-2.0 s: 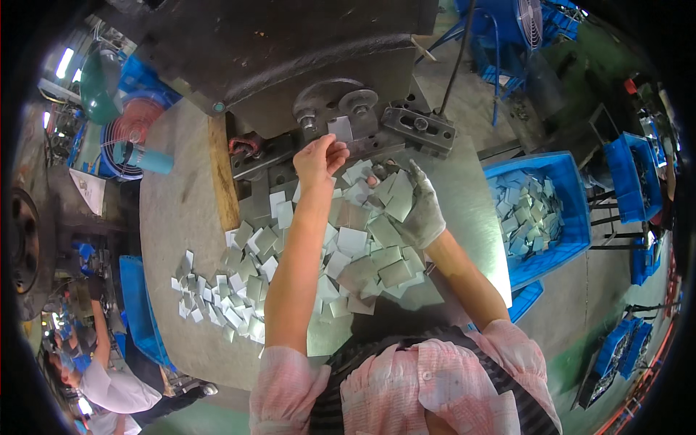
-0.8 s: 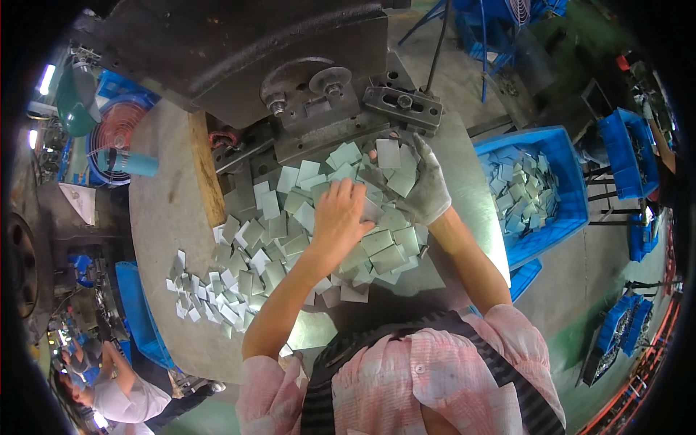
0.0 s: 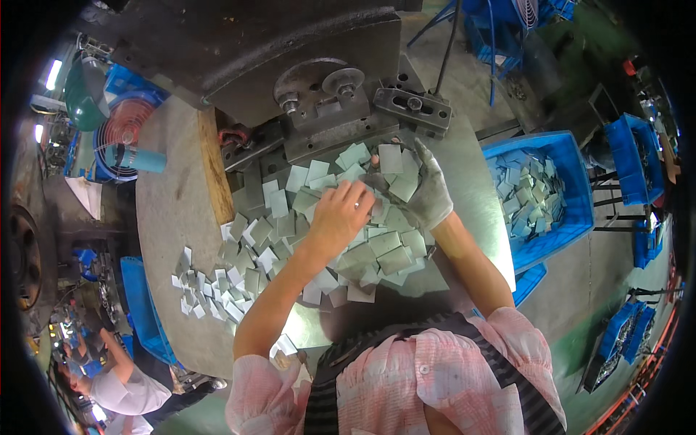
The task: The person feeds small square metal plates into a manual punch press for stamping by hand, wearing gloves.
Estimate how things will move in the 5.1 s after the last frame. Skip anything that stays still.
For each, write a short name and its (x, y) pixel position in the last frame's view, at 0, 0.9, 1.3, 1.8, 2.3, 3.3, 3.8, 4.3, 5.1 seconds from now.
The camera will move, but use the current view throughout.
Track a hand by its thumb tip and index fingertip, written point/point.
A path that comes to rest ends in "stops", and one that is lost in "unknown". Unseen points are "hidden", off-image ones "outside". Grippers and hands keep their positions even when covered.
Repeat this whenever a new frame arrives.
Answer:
pile of square metal plates: (337, 228) (337, 228) (337, 228) (337, 228) (337, 228) (337, 228) (337, 228) (337, 228) (342, 211)
square metal plate: hidden (332, 112) (365, 139) (375, 165) (378, 165) (378, 166) hidden hidden hidden
square metal plate: hidden hidden hidden hidden (327, 173) (332, 113) hidden hidden hidden
left hand: (365, 214)/(365, 201) (324, 118)/(326, 122) (344, 144)/(344, 154) (339, 214)/(335, 193) (318, 184)/(311, 185) (328, 121)/(331, 124) (360, 197)/(350, 189) (278, 289)/(242, 279) (309, 319)/(271, 304)
right hand: (398, 166)/(388, 151) (409, 156)/(383, 149) (391, 162)/(374, 148) (399, 160)/(378, 151) (406, 154)/(381, 149) (410, 150)/(383, 149) (413, 151)/(392, 146) (544, 164)/(544, 150) (328, 304)/(306, 289)

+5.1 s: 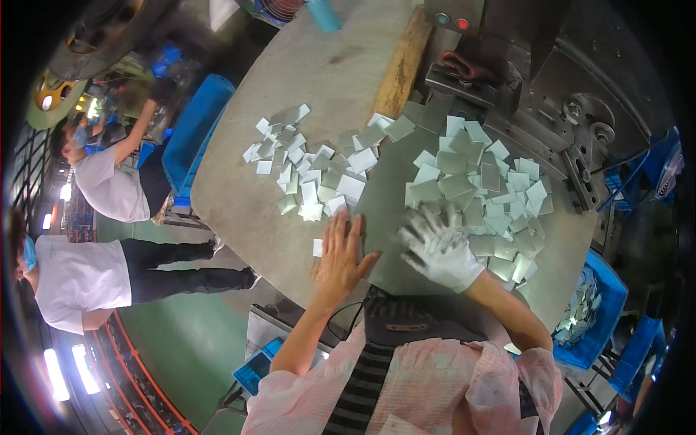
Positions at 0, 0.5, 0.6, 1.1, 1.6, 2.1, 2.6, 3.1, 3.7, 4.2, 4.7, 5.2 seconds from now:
pile of square metal plates: (478, 196) (476, 205) (476, 203) (489, 202) (492, 200) (505, 205) (514, 206) (521, 216) stops
square metal plate: hidden hidden hidden hidden (452, 183) (535, 125) (536, 126) (538, 125) (538, 125) (554, 211) (550, 240) (536, 160)
square metal plate: hidden hidden hidden hidden hidden hidden hidden hidden (481, 181) (540, 126) stops
left hand: (377, 254)/(357, 215) (445, 213)/(440, 171) (448, 203)/(445, 166) (448, 205)/(446, 181) (449, 187)/(440, 177) (527, 128)/(525, 131) (528, 128)/(524, 132) (488, 177)/(475, 160) (468, 184)/(463, 172) (528, 126)/(518, 123) (497, 168)/(494, 149) (467, 199)/(477, 184)
right hand: (410, 256)/(404, 228) (481, 281)/(495, 252) (478, 273)/(495, 243) (518, 252)/(537, 228) (504, 244)/(517, 223) (500, 246)/(512, 225) (494, 251)/(506, 229) (517, 248)/(531, 230) (547, 144)/(532, 141) (566, 211)/(558, 202) (563, 227)/(554, 217) (551, 136)/(537, 130)

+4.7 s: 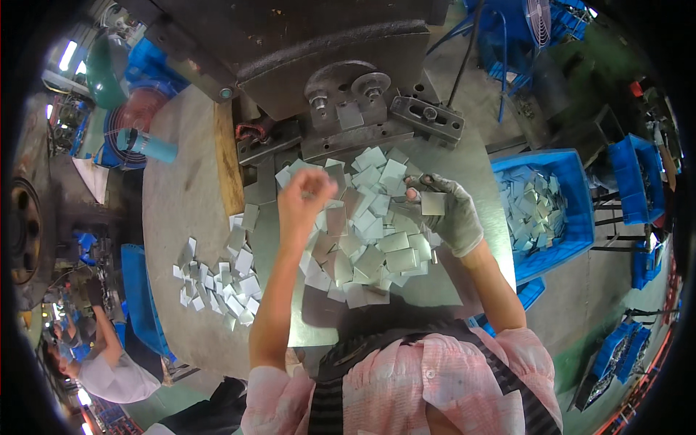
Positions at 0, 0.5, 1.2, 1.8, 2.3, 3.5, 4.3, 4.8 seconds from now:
square metal plate: (433, 203) (367, 148) (422, 208) hidden hidden hidden hidden hidden
square metal plate: (349, 115) (349, 115) (413, 189) (428, 188) (366, 149) hidden hidden hidden
square metal plate: hidden hidden (349, 114) (349, 115) (349, 115) (414, 176) (418, 179) (421, 189)
square metal plate: hidden hidden hidden hidden hidden (345, 236) (349, 116) (350, 116)
left hand: (335, 189)/(325, 174) (337, 231)/(331, 215) (341, 121)/(341, 125) (329, 176)/(320, 176) (324, 225)/(319, 218) (350, 245)/(335, 223) (343, 123)/(346, 128) (312, 163)/(300, 154)
right hand: (440, 180)/(423, 180) (365, 115)/(353, 120) (420, 203)/(415, 182) (439, 169)/(424, 164) (371, 115)/(359, 123) (426, 158)/(410, 162) (422, 160)/(407, 158) (426, 162)/(411, 165)

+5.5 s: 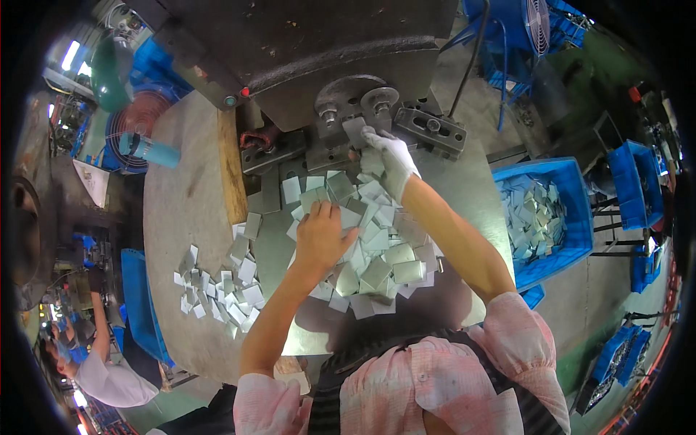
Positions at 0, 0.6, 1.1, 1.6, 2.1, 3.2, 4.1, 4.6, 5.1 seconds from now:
square metal plate: (355, 130) (414, 198) (412, 204) (416, 204) (409, 199) hidden hidden hidden hidden
square metal plate: hidden (354, 131) (357, 127) (354, 127) (355, 131) (417, 197) hidden hidden hidden
square metal plate: hidden hidden hidden hidden hidden (354, 126) (352, 127) (424, 190) (420, 197)
left hand: (351, 228)/(339, 211) (346, 138)/(350, 143) (356, 136)/(362, 145) (354, 130)/(361, 139) (323, 223)/(308, 199) (347, 129)/(347, 136) (316, 211)/(304, 202) (349, 137)/(352, 142) (325, 155)/(324, 158)
right hand: (365, 132)/(359, 132) (414, 178)/(403, 177) (402, 207)/(397, 186) (420, 183)/(408, 183) (414, 178)/(401, 181) (423, 182)/(406, 178) (361, 127)/(357, 128) (424, 173)/(414, 176) (422, 172)/(418, 180)

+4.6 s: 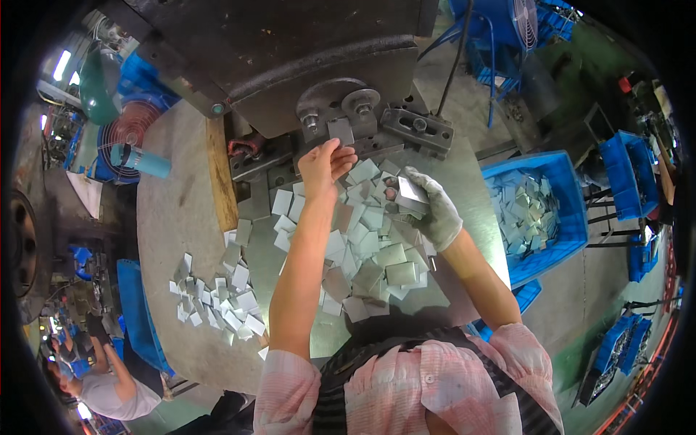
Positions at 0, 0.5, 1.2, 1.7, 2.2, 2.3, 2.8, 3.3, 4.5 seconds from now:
square metal plate: (340, 132) (340, 129) (349, 137) (400, 195) (395, 199) (392, 199) hidden hidden hidden
square metal plate: hidden hidden hidden (340, 138) (340, 129) (340, 131) (340, 131) (368, 147) hidden
square metal plate: hidden hidden hidden hidden hidden hidden hidden (326, 143) (338, 131)
left hand: (335, 140)/(339, 145) (312, 159)/(311, 162) (325, 203)/(314, 197) (325, 143)/(327, 151) (335, 133)/(337, 142) (336, 134)/(339, 141) (333, 198)/(329, 180) (312, 155)/(316, 158) (340, 225)/(329, 222)
right hand: (412, 173)/(401, 176) (410, 172)/(406, 180) (362, 136)/(355, 139) (402, 174)/(384, 175) (390, 184)/(378, 184) (391, 181)/(380, 183) (399, 159)/(386, 168) (382, 149)/(371, 145) (350, 125)/(344, 129)

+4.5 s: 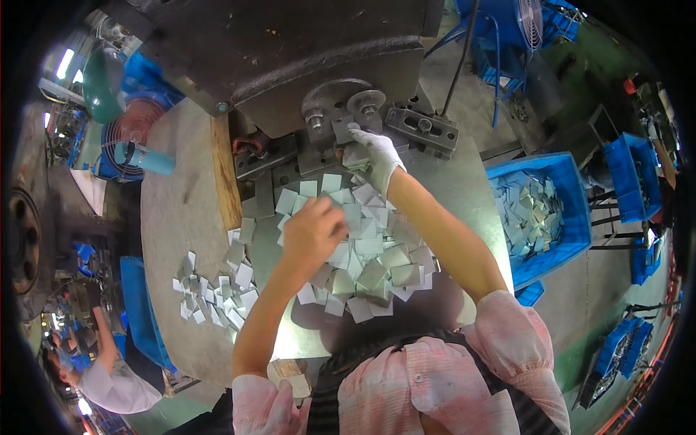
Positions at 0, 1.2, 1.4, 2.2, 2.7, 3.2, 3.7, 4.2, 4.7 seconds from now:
square metal plate: (343, 130) (406, 191) (381, 169) hidden hidden hidden hidden hidden hidden
square metal plate: hidden (346, 132) (346, 132) (407, 188) (402, 183) hidden hidden hidden hidden
square metal plate: hidden hidden hidden (345, 129) (359, 137) (373, 145) (416, 193) (400, 188) hidden
square metal plate: hidden hidden hidden hidden hidden (339, 139) (344, 129) (359, 143) (374, 158)
left hand: (344, 225)/(333, 222) (358, 229)/(353, 214) (342, 212)/(334, 204) (337, 135)/(339, 143) (355, 235)/(353, 226) (331, 146)/(334, 151) (334, 142)/(335, 147) (344, 228)/(352, 206) (305, 172)/(306, 179)
right hand: (355, 125)/(349, 129) (408, 159)/(401, 171) (378, 136)/(368, 145) (412, 163)/(399, 171) (402, 152)/(395, 162) (388, 145)/(379, 140) (422, 163)/(415, 175) (401, 154)/(391, 165) (386, 159)/(378, 160)

